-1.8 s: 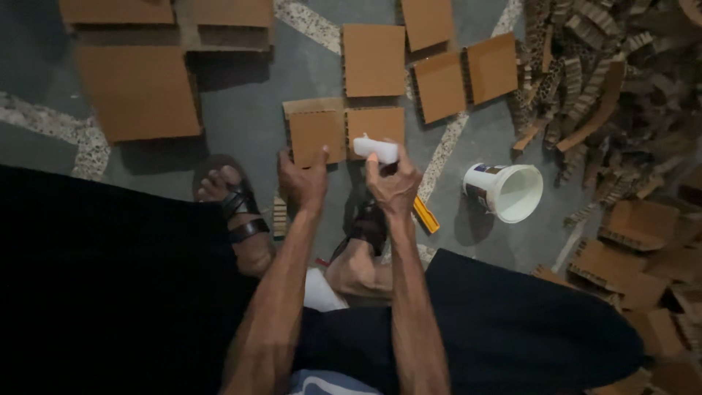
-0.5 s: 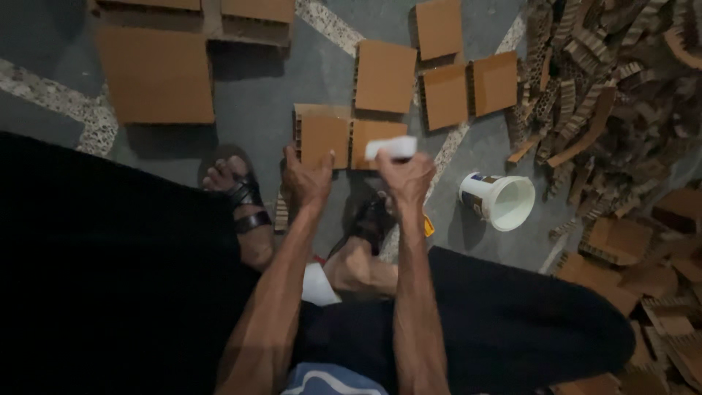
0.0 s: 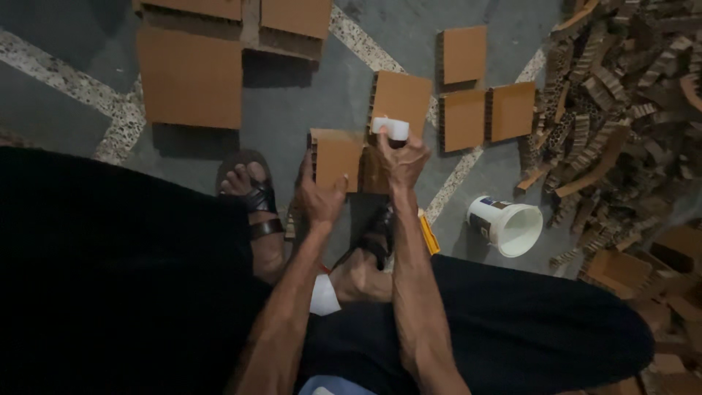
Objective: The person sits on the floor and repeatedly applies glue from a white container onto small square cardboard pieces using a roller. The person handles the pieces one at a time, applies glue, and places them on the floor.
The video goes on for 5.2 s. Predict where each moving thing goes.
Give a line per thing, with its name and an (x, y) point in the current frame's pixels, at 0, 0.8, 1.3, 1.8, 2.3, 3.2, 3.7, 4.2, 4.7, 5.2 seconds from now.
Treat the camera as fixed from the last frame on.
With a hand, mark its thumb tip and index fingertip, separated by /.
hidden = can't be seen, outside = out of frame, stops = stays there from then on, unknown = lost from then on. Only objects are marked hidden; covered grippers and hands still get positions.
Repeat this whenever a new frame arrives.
white foam glue applicator: (389, 128) (397, 96) (460, 152) (490, 180) (542, 245) (513, 209) (417, 165) (424, 109) (405, 172) (419, 136)
three-panel honeycomb cardboard piece: (373, 151) (381, 157) (375, 160) (391, 138) (396, 135) (387, 121) (378, 117) stops
left hand: (341, 176)/(311, 150) (345, 175)/(312, 149) (335, 159)/(318, 125) (371, 110)/(393, 68) (363, 178)/(351, 145) (362, 180)/(364, 146) (359, 176)/(363, 144) (357, 177)/(363, 147) (353, 175)/(360, 145) (359, 173)/(363, 143)
right hand: (382, 127)/(393, 128) (393, 97)/(400, 105) (453, 154)/(454, 155) (482, 176)/(504, 174) (545, 242)/(553, 250) (525, 210)/(514, 213) (411, 166)/(424, 158) (421, 109)/(424, 109) (402, 172)/(406, 179) (412, 137)/(417, 133)

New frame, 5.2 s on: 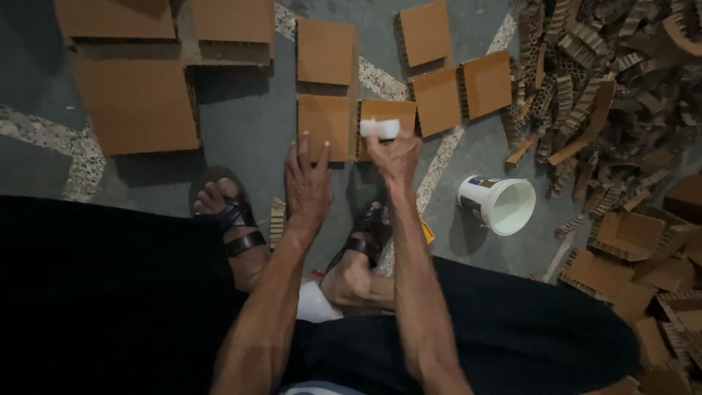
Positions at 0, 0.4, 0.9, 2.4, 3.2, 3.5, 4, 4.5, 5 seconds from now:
white foam glue applicator: (380, 128) (413, 156) (425, 158) (514, 235) (512, 230) (529, 226) (499, 165) (459, 219) (482, 168)
three-panel honeycomb cardboard piece: (330, 115) (335, 113) (367, 77) outside stops
three-panel honeycomb cardboard piece: (143, 90) (143, 90) (143, 90) (286, 91) (318, 153) (385, 149) (402, 134) (384, 123) (390, 132)
left hand: (328, 174)/(326, 144) (328, 161)/(305, 135) (358, 86)/(313, 57) (450, 154)/(452, 132) (334, 162)/(307, 137) (393, 147)/(380, 107) (401, 130)/(387, 88) (376, 116)/(367, 87) (384, 128)/(375, 82)
right hand: (372, 131)/(378, 126) (411, 156)/(414, 158) (429, 164)/(422, 157) (513, 241)/(521, 242) (537, 229)/(528, 247) (556, 233)/(542, 228) (493, 168)/(503, 160) (460, 227)/(461, 209) (479, 174)/(489, 150)

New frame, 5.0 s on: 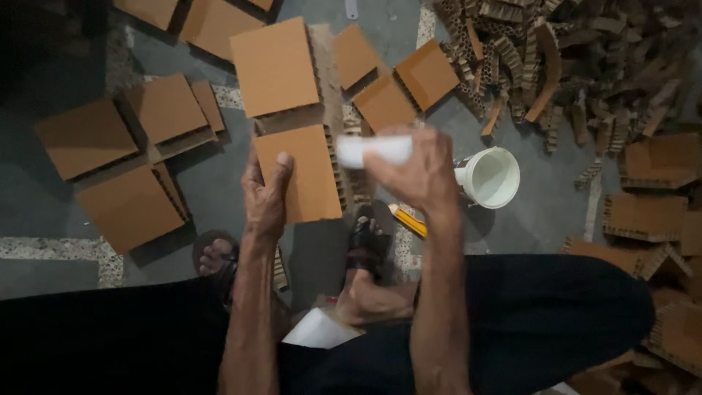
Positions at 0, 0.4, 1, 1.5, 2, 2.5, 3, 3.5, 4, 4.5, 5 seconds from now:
white foam glue applicator: (374, 150) (387, 125) (398, 143) (519, 160) (497, 185) (505, 197) (413, 174) (328, 160) (328, 136) (330, 103) (341, 104)
three-panel honeycomb cardboard piece: (302, 156) (312, 160) (314, 158) (301, 165) (290, 203) (295, 203) (307, 199) (307, 200) stops
left hand: (286, 156)/(273, 127) (294, 158)/(293, 133) (296, 158)/(289, 129) (279, 167)/(276, 150) (278, 191)/(256, 187) (264, 173)/(268, 181) (276, 166)/(270, 155) (276, 169)/(266, 155) (274, 169)/(266, 155) (275, 169)/(271, 155) (271, 168)/(278, 157)
right hand: (368, 156)/(376, 133) (388, 129)/(395, 113) (394, 144)/(399, 130) (518, 171)/(527, 161) (487, 182)/(506, 182) (513, 190)/(516, 201) (417, 173)/(416, 176) (320, 162)/(331, 156) (324, 140)/(330, 135) (328, 108)/(335, 102) (338, 108)/(346, 112)

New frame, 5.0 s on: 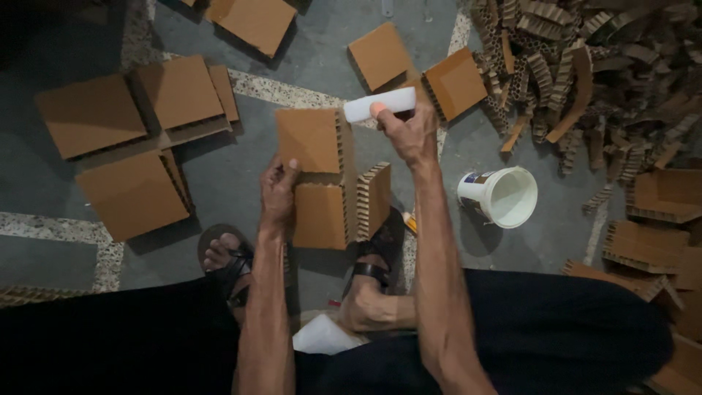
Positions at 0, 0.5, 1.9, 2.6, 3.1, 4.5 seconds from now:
white foam glue applicator: (380, 104) (387, 109) (368, 158) (374, 115) (394, 98) (422, 175)
left hand: (295, 159)/(303, 148) (298, 159)/(306, 145) (296, 157)/(302, 140) (297, 156)/(306, 141) (300, 156)/(318, 153) (286, 146)/(310, 142)
right hand: (377, 108)/(382, 113) (389, 115)/(391, 117) (358, 165)/(368, 149) (366, 121)/(379, 128) (393, 104)/(398, 105) (415, 183)/(417, 182)

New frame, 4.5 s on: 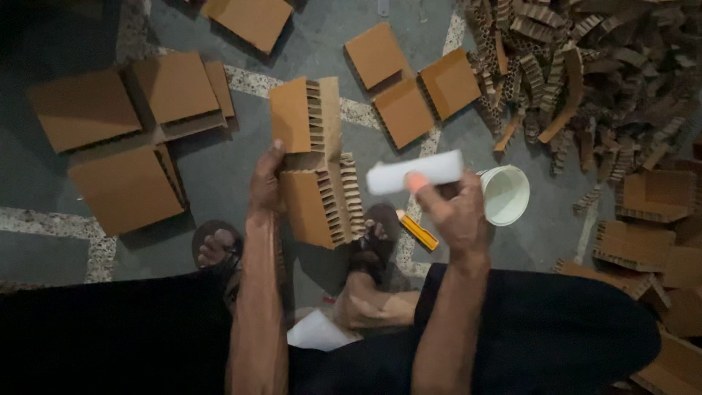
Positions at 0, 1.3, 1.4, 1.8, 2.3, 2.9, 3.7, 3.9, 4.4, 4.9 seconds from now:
white foam glue applicator: (415, 172) (516, 220) (509, 216) (509, 214) (496, 208) (401, 141) (421, 138) (403, 95) (421, 116) (464, 165)
three-panel honeycomb cardboard piece: (314, 189) (327, 150) (334, 152) (348, 125) (358, 128) (383, 106) (381, 116) (369, 119) (366, 129) (380, 119)
left hand: (277, 144)/(302, 141) (266, 131)/(285, 106) (273, 134)/(290, 110) (299, 147)/(306, 123) (294, 139)/(309, 123) (328, 154)/(329, 147) (325, 151)/(323, 132) (324, 151)/(325, 131) (319, 147)/(327, 129) (313, 145)/(315, 132)
right hand: (408, 180)/(409, 180) (516, 223)/(528, 229) (506, 218)/(518, 222) (511, 211)/(515, 223) (516, 199)/(509, 203) (395, 144)/(407, 135) (411, 146)/(420, 143) (400, 110)/(406, 106) (409, 127)/(417, 116) (460, 170)/(468, 169)

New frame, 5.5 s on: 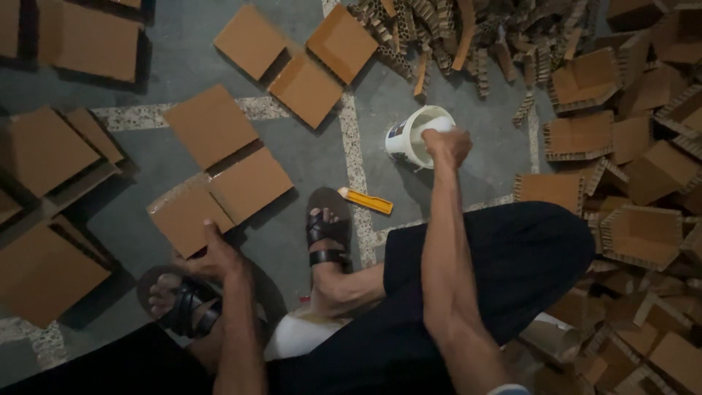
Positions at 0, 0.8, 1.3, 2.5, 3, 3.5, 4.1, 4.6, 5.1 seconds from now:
white foam glue applicator: (437, 127) (409, 138) (234, 191) (243, 196) (214, 169) (190, 125) (197, 128) (235, 153) (439, 136)
three-panel honeycomb cardboard piece: (234, 178) (227, 166) (212, 172) (225, 171) (233, 189) (236, 191) (239, 188) (236, 191) (211, 209)
left hand: (208, 222)/(180, 240) (209, 215)/(188, 231) (193, 217)/(172, 232) (211, 216)/(195, 227) (226, 226)/(206, 237) (223, 228)/(207, 235) (223, 227)/(204, 234) (209, 224)/(185, 227) (179, 191)/(124, 172)
right hand: (426, 134)/(442, 137) (419, 127)/(417, 133) (230, 198)/(236, 182) (237, 200)/(245, 189) (207, 175)/(218, 167) (188, 127)/(195, 121) (196, 137)/(205, 130) (227, 162)/(240, 153) (423, 138)/(446, 131)

